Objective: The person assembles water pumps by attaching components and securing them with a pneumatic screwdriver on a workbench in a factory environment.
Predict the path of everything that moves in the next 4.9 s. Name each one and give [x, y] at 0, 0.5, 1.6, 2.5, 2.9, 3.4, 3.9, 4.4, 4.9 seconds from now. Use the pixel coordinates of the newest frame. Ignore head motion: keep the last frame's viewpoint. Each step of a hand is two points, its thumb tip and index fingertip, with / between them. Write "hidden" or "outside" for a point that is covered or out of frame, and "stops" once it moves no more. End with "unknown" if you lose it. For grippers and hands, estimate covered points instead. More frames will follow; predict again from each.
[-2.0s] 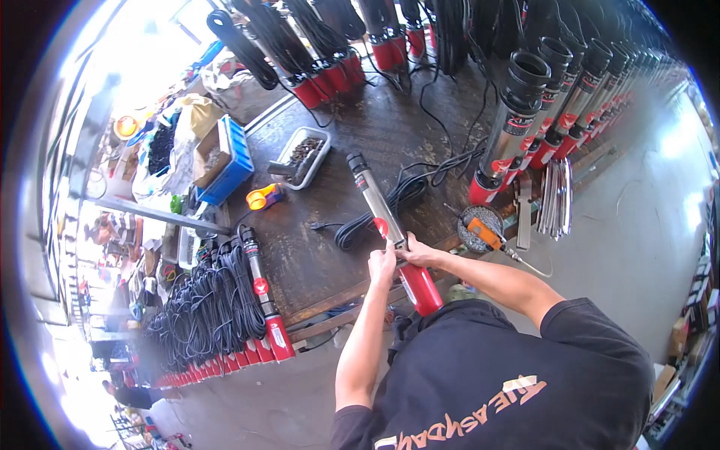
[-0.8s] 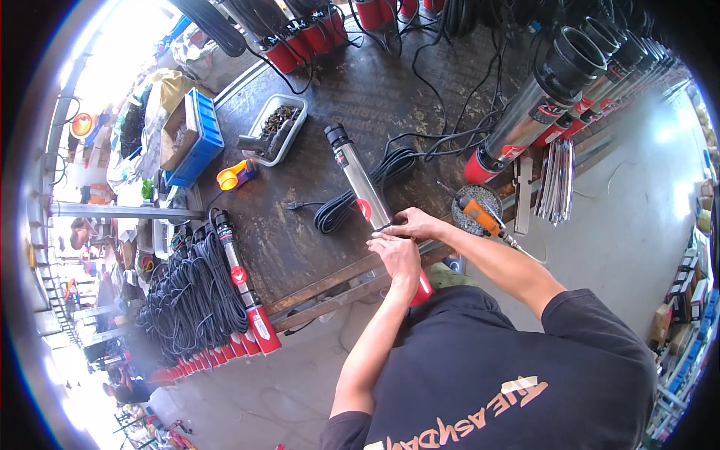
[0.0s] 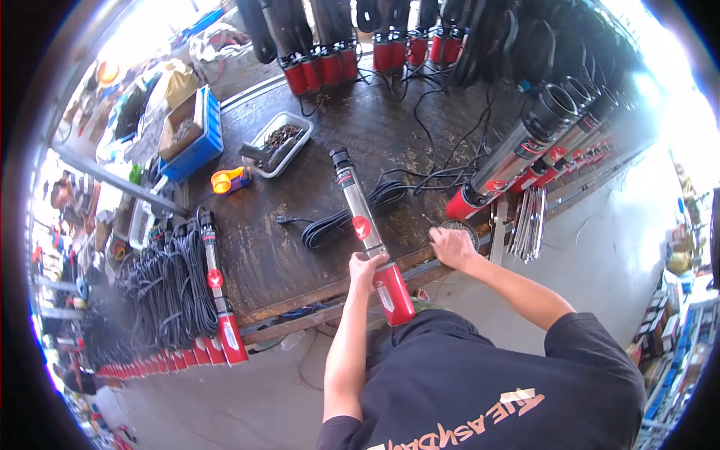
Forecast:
orange pneumatic screwdriver: [452, 238] [452, 242] [458, 248] [443, 237] [429, 235] stops
right hand: [434, 244]/[436, 237] [448, 250]/[449, 251] [424, 231]/[418, 238] [427, 221]/[438, 201] [407, 232]/[414, 223] stops

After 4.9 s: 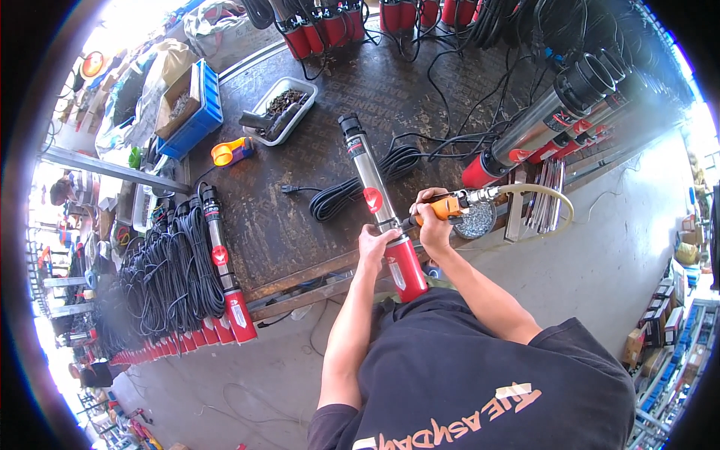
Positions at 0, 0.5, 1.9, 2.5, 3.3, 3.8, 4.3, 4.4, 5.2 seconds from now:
orange pneumatic screwdriver: [442, 208] [442, 205] [437, 214] [440, 216] [480, 225] [547, 258] [536, 242] [531, 239] [447, 238]
left hand: [396, 232]/[381, 227] [398, 231]/[382, 227] [397, 232]/[382, 228] [400, 231]/[383, 227] [398, 222]/[375, 207] [472, 206]/[469, 201] [447, 214]/[458, 218] [440, 215]/[451, 217] [393, 236]/[397, 238]
right hand: [419, 206]/[427, 196] [417, 202]/[427, 192] [413, 210]/[419, 202] [415, 210]/[419, 203] [455, 211]/[466, 202] [534, 238]/[546, 233] [520, 229]/[530, 218] [513, 227]/[525, 214] [422, 232]/[429, 222]

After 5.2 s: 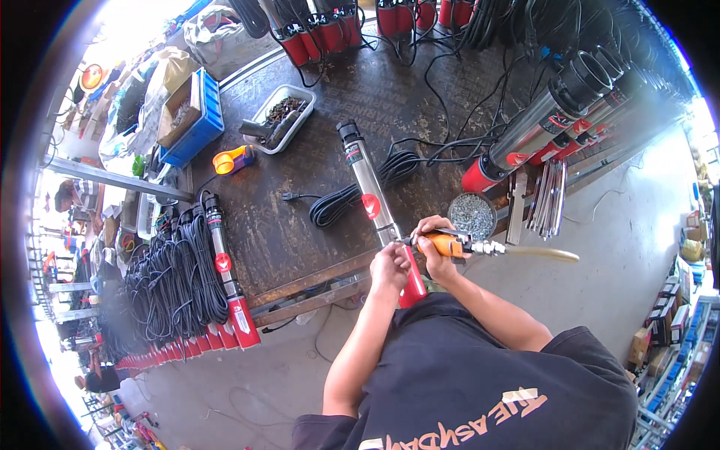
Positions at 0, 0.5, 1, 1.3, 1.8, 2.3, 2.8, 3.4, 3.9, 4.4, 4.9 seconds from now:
orange pneumatic screwdriver: [446, 244] [437, 228] [428, 221] [492, 236] [538, 278] [539, 260] [492, 225] [404, 142] [397, 128] [402, 126] [436, 136]
left hand: [394, 242]/[397, 243] [373, 246]/[379, 248] [367, 217]/[374, 226] [402, 228]/[386, 232] [466, 221]/[463, 220] [466, 232]/[469, 235] [408, 210]/[416, 207] [368, 160]/[369, 159] [352, 183]/[357, 177] [352, 169]/[360, 168] [372, 164]/[379, 167]
right hand: [420, 239]/[427, 229] [410, 227]/[416, 219] [405, 221]/[409, 213] [470, 230]/[477, 220] [525, 259]/[534, 255] [521, 240]/[532, 231] [463, 214]/[473, 197] [377, 140]/[378, 129] [369, 131]/[371, 123] [375, 127]/[375, 119] [401, 137]/[402, 121]

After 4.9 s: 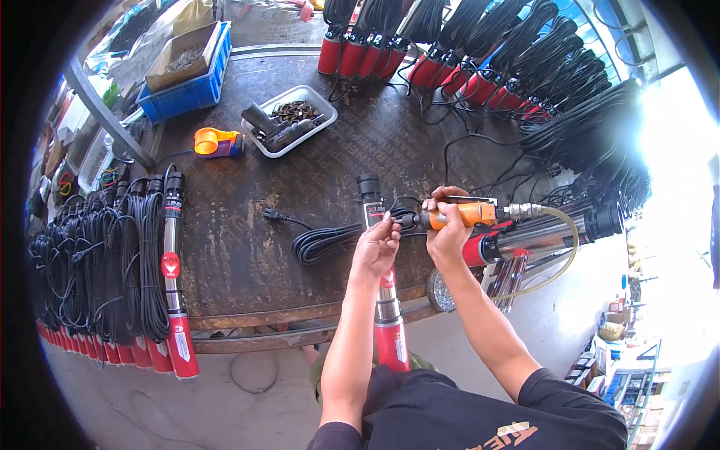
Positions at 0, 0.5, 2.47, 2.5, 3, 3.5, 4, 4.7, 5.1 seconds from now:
red and steel submersible pump: [384, 276] [384, 276] [324, 299] [320, 300] [323, 305] [332, 298] [363, 304] stops
orange pneumatic screwdriver: [466, 214] [433, 189] [400, 307] [397, 305] [415, 283] stops
long shiny metal cable guard strip: hidden hidden hidden hidden hidden [504, 278] [490, 293] [448, 368] [441, 359]
left hand: [384, 214]/[389, 219] [378, 201]/[380, 200] [339, 316]/[303, 303] [338, 315]/[299, 302] [345, 315]/[320, 303] [356, 312]/[320, 303] [474, 346]/[466, 326] [443, 346]/[439, 327] [441, 328]/[436, 327]
right hand: [441, 205]/[448, 190] [409, 182]/[414, 173] [408, 295]/[394, 294] [405, 291]/[391, 289] [401, 279]/[390, 285] [494, 279]/[494, 281] [482, 311]/[475, 308] [457, 350]/[460, 337] [449, 328]/[454, 318]

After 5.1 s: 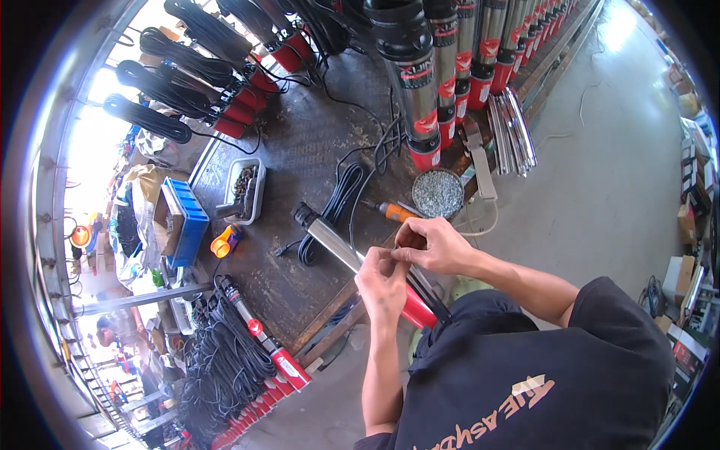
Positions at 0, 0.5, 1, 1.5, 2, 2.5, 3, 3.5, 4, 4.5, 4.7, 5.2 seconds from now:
long shiny metal cable guard strip: [419, 283] [445, 258] [332, 214] [351, 230] [351, 250] [360, 252] [360, 253] [362, 251] [362, 251] [359, 250] stops
coiled black power cable: [332, 211] [329, 219] [326, 212] [324, 213] [325, 213] [321, 226] stops
left hand: [403, 255]/[397, 258] [344, 197]/[341, 197] [306, 189]/[312, 192] [301, 193]/[308, 196] [299, 193]/[306, 196] [337, 228]/[335, 238] [332, 228]/[319, 236] [333, 225]/[321, 234] [335, 223]/[313, 227] stops
right hand: [398, 254]/[405, 240] [428, 260]/[427, 255] [325, 226]/[331, 217] [331, 218]/[332, 205] [333, 245]/[333, 226] [354, 248]/[343, 229] [440, 202]/[442, 197] [437, 196]/[441, 190] [311, 226]/[310, 220] [317, 207]/[319, 204] [321, 211]/[321, 208] [360, 205]/[361, 216]

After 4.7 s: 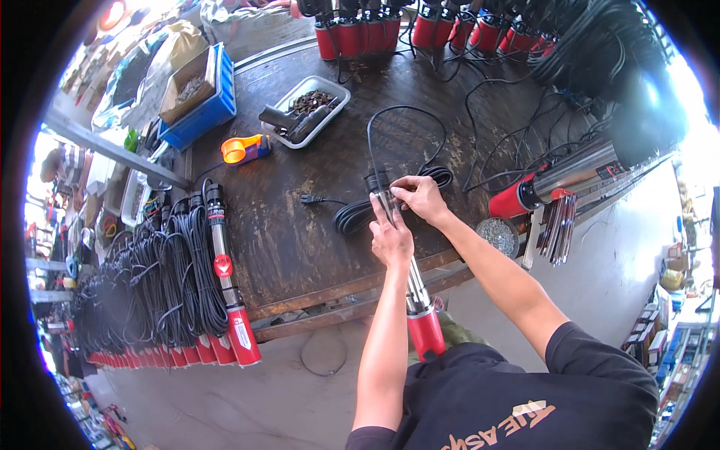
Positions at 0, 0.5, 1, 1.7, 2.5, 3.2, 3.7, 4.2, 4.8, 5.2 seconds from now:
red and steel submersible pump: [406, 269] [407, 266] [402, 266] [407, 263] [407, 262] [407, 261] [407, 262] [411, 263] [414, 260] [418, 259]
orange pneumatic screwdriver: [462, 242] [462, 242] [457, 240] [443, 169] [434, 163] [430, 165] [429, 165] [430, 167] [416, 164] [414, 159]
left hand: [396, 211]/[371, 197] [396, 211]/[370, 195] [392, 210]/[367, 194] [397, 211]/[371, 196] [398, 211]/[372, 196] [399, 211]/[373, 197] [398, 211]/[372, 196] [403, 211]/[378, 195] [409, 209]/[372, 205] [411, 207]/[377, 204]
right hand: [394, 188]/[392, 185] [421, 206]/[415, 217] [460, 225]/[445, 230] [414, 156]/[418, 141] [410, 158]/[414, 154] [406, 162]/[410, 157] [405, 161]/[408, 159] [404, 163]/[408, 148] [393, 165]/[393, 156] [388, 160]/[389, 151]

